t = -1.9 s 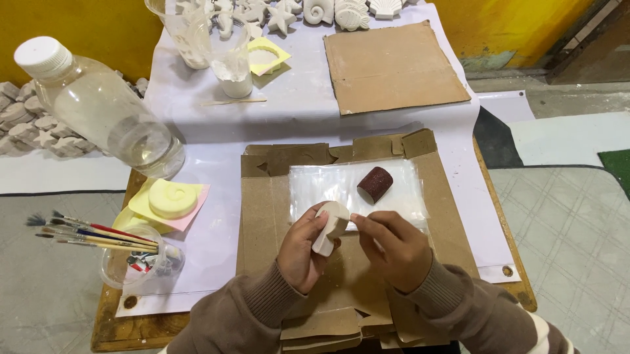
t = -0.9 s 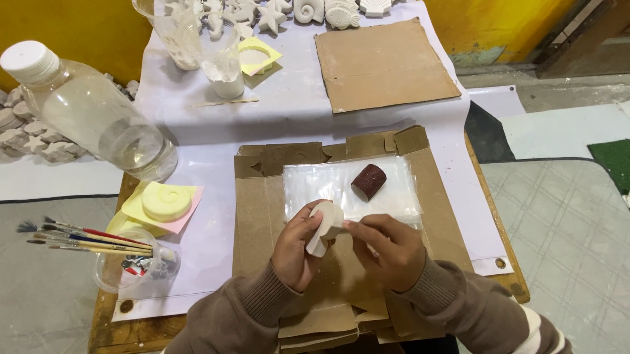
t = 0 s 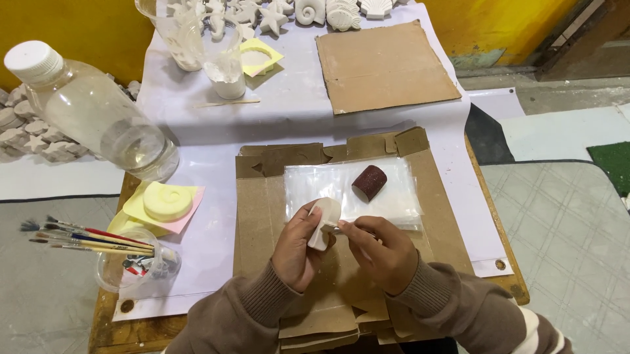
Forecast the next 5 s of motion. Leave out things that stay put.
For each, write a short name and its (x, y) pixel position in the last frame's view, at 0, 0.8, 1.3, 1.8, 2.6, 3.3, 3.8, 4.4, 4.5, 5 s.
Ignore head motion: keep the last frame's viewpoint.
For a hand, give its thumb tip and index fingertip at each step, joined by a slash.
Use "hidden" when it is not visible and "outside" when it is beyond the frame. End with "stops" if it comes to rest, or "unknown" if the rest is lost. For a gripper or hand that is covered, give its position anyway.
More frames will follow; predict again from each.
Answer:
small thin wooden scraping stick: (335, 227) (328, 239) (322, 251) (353, 230) (350, 213) (337, 228) (337, 225) (338, 224) (331, 232) (340, 224)
left hand: (319, 208)/(327, 202) (317, 204)/(326, 199) (315, 204)/(324, 197) (324, 213)/(327, 196) (330, 217)/(326, 201) (326, 213)/(320, 199) stops
right hand: (353, 231)/(344, 222) (344, 244)/(335, 236) (346, 254)/(334, 247) (344, 242)/(346, 219) (364, 222)/(359, 211) (354, 233)/(348, 223) (353, 233)/(347, 221) (354, 232)/(347, 220) (344, 240)/(339, 227) (356, 227)/(350, 217)

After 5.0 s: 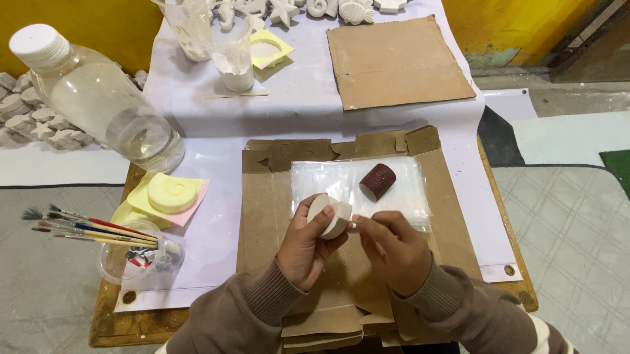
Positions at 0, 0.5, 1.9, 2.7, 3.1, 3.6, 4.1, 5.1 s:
small thin wooden scraping stick: (348, 223) (339, 231) (343, 225) (346, 216) (339, 225) (348, 214) (347, 214) (359, 205)
left hand: (330, 209)/(324, 197) (331, 209)/(327, 196) (327, 209)/(316, 198) (320, 209)/(309, 187) (319, 208)/(312, 183) (319, 209)/(313, 184) (319, 208)/(311, 184) (323, 215)/(323, 190)
right hand: (363, 226)/(358, 216) (355, 236)/(349, 226) (354, 233)/(353, 221) (361, 224)/(358, 210) (354, 228)/(352, 218) (363, 223)/(359, 208) (362, 224)/(356, 209) (376, 213)/(373, 202)

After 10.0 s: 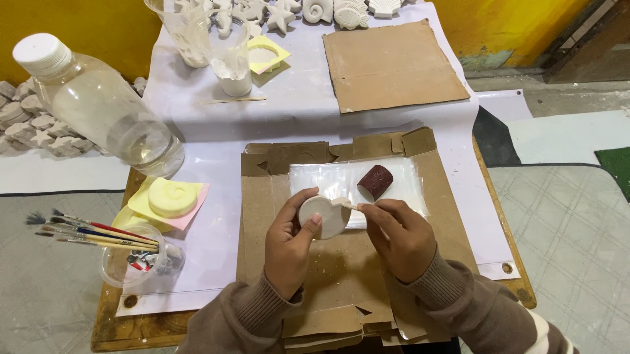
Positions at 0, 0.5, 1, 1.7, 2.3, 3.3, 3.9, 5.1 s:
left hand: (317, 216)/(317, 192) (314, 215)/(313, 191) (318, 217)/(318, 192) (317, 216)/(318, 192) (314, 214)/(312, 191) (324, 216)/(308, 205) (327, 217)/(307, 201) (319, 215)/(303, 181)

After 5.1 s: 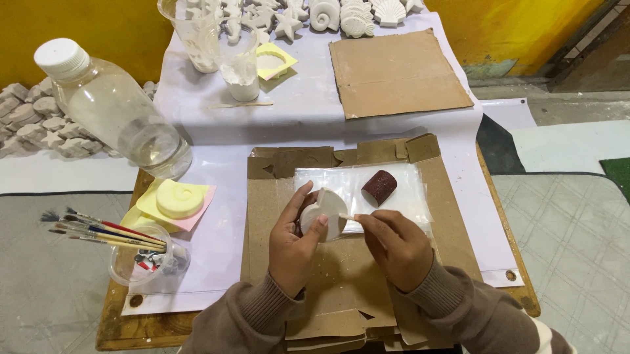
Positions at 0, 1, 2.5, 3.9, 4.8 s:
left hand: (324, 218)/(309, 184) (334, 222)/(322, 195) (320, 212)/(312, 187) (322, 215)/(308, 194) (321, 215)/(305, 194)

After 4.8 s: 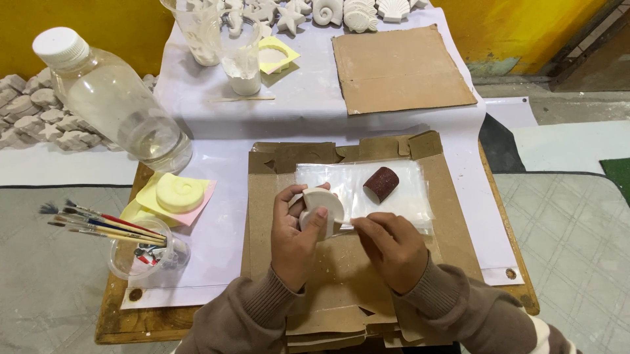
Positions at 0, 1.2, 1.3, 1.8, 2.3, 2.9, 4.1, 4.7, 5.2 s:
white plaster spiral shell: (322, 213) (328, 215) (328, 215) (331, 218) (334, 220) (327, 215) (332, 220) (328, 217) (327, 216)
small thin wooden scraping stick: (345, 222) (350, 219) (350, 218) (354, 216) (355, 211) (353, 215) (356, 212) (352, 214) (350, 214)
left hand: (323, 211)/(307, 191) (328, 213)/(313, 193) (329, 213)/(315, 193) (333, 215)/(321, 194) (338, 220)/(328, 199) (331, 213)/(318, 188) (336, 218)/(323, 193) (330, 213)/(317, 193) (328, 211)/(315, 192)
right hand: (359, 227)/(358, 217) (366, 222)/(363, 212) (366, 221)/(364, 211) (369, 219)/(365, 209) (372, 215)/(369, 207) (370, 218)/(361, 212) (372, 213)/(366, 208) (370, 218)/(366, 210) (365, 219)/(364, 210)

